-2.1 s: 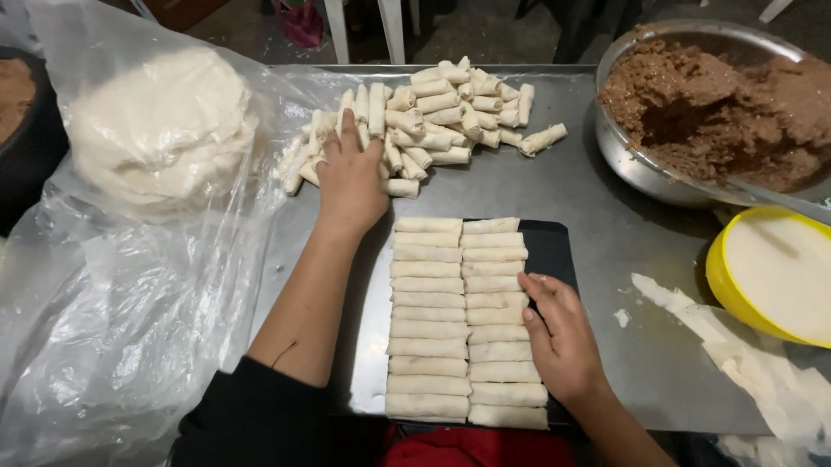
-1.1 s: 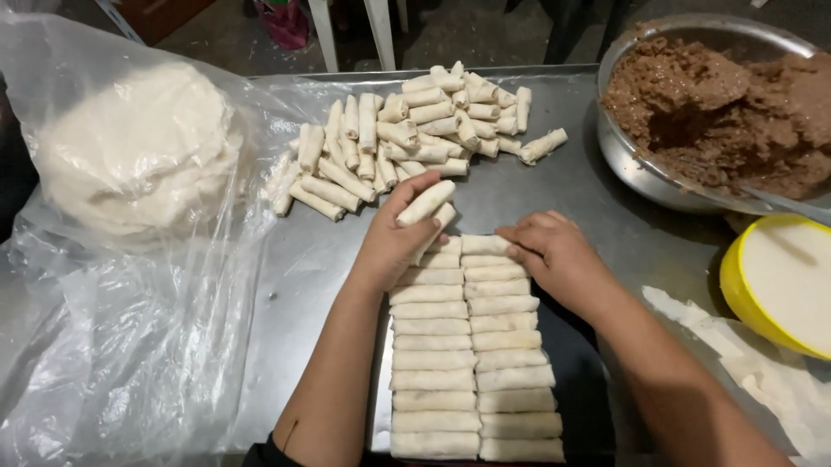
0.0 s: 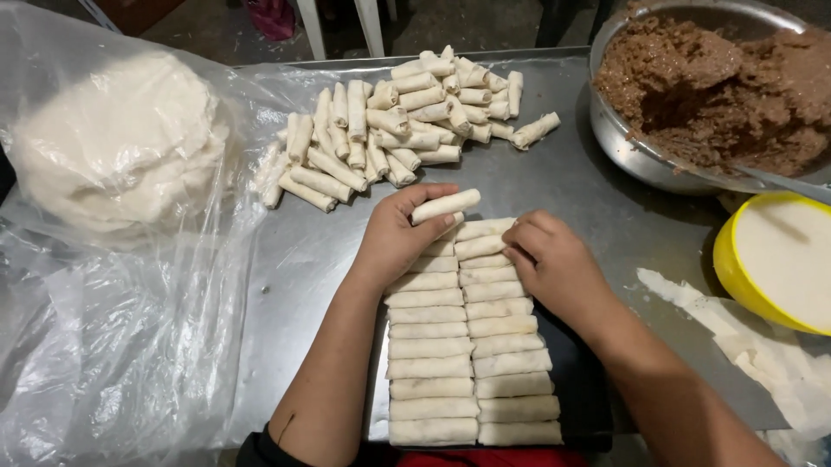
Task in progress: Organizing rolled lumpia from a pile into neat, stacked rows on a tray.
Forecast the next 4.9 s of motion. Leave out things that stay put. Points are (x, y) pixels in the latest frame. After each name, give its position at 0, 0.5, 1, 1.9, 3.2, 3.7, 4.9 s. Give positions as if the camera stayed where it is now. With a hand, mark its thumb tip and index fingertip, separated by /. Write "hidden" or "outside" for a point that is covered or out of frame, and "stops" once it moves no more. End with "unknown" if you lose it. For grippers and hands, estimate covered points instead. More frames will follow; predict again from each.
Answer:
rolled lumpia: (445, 205) (460, 223) (519, 259) (496, 256) (493, 282) (491, 278) hidden
left hand: (450, 221)/(455, 188) (460, 250)/(478, 208) (440, 245)/(446, 233) (489, 265)/(487, 241) (476, 257)/(482, 217) (497, 294)/(481, 215) (462, 258)/(464, 230)
right hand: (505, 248)/(503, 242) (503, 249)/(522, 212) (530, 280)/(535, 251) (506, 284)/(522, 225) (517, 288)/(511, 279) (511, 288)/(511, 255) (495, 312)/(506, 248)

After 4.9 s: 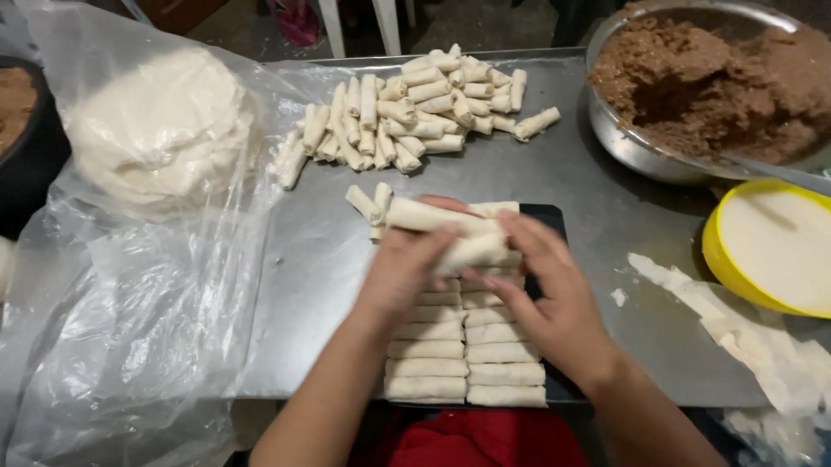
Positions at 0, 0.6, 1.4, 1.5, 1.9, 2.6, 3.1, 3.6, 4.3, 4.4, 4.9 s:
rolled lumpia: (470, 252) (497, 277) stops
rolled lumpia: (428, 217) (439, 217) (494, 291) stops
rolled lumpia: (362, 202) (362, 202) (362, 202) (362, 202) (310, 205) (400, 222) (496, 304) stops
rolled lumpia: (382, 201) (382, 201) (382, 201) (382, 201) (372, 210) (366, 190) (366, 190) (366, 184) (498, 321) stops
left hand: (457, 230)/(461, 207) (464, 227)/(466, 219) (463, 253)/(449, 212) (460, 252)/(450, 211) (357, 243)/(367, 198) (378, 244)/(388, 215) (489, 329)/(456, 242) (348, 208)/(370, 184) (499, 317)/(461, 234) (497, 331)/(462, 237) (525, 330)/(503, 248)
right hand: (485, 281)/(497, 221) (518, 284)/(523, 269) (521, 295)/(517, 284) (518, 293)/(514, 286) (546, 294)/(540, 276) (529, 301)/(541, 238) (519, 311)/(521, 294) (539, 314)/(532, 290) (522, 323)/(523, 320) (522, 323)/(522, 318) (552, 314)/(553, 292)

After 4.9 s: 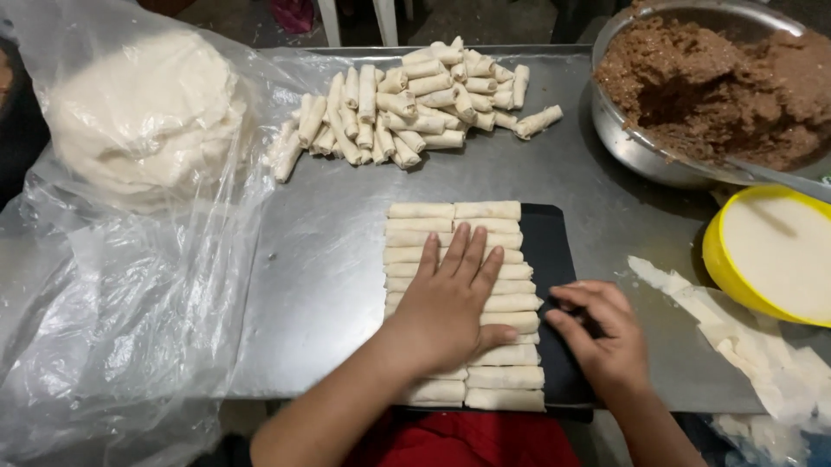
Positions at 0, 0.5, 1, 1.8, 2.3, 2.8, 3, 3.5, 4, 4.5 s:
rolled lumpia: hidden hidden hidden (503, 289) (511, 343) (505, 338) stops
rolled lumpia: hidden hidden hidden hidden (421, 287) (496, 326) (513, 359) (506, 358) stops
rolled lumpia: hidden hidden hidden hidden hidden hidden hidden (466, 297) (523, 385) (539, 378)
rolled lumpia: hidden hidden hidden hidden hidden hidden hidden (464, 344) (370, 289) (298, 247)
rolled lumpia: hidden hidden hidden hidden hidden hidden hidden hidden (360, 233) (352, 214)
left hand: (525, 332)/(504, 248) (463, 105)/(435, 2) (439, 104)/(462, 98) (468, 298)/(481, 266) (403, 280)/(399, 250) (481, 322)/(472, 283) (465, 351)/(468, 299) (434, 265)/(460, 270) (364, 242)/(357, 236) (504, 385)/(521, 278)
right hand: (551, 315)/(553, 293) (549, 313)/(551, 294) (546, 311)/(548, 292) (521, 311)/(519, 286) (547, 355)/(541, 340) (510, 366)/(533, 280) (533, 378)/(530, 350) (507, 384)/(514, 345) (552, 399)/(539, 369) (559, 392)/(568, 381)

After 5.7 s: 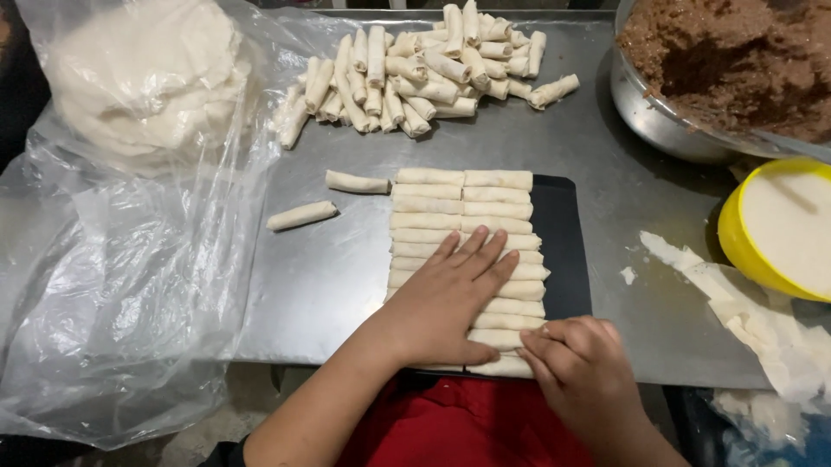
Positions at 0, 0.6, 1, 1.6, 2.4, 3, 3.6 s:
rolled lumpia: (303, 215) (303, 215) (332, 226) (523, 364) (510, 358) stops
left hand: (499, 358)/(519, 255) (379, 233)/(414, 146) (320, 249)/(320, 222) (491, 341)/(518, 271) (507, 380)/(519, 276) stops
right hand: (525, 352)/(521, 339) (529, 361)/(523, 339) (546, 351)/(547, 325) (553, 379)/(556, 365) (577, 340)/(544, 306) (565, 315)/(530, 279) (573, 286)/(526, 239)

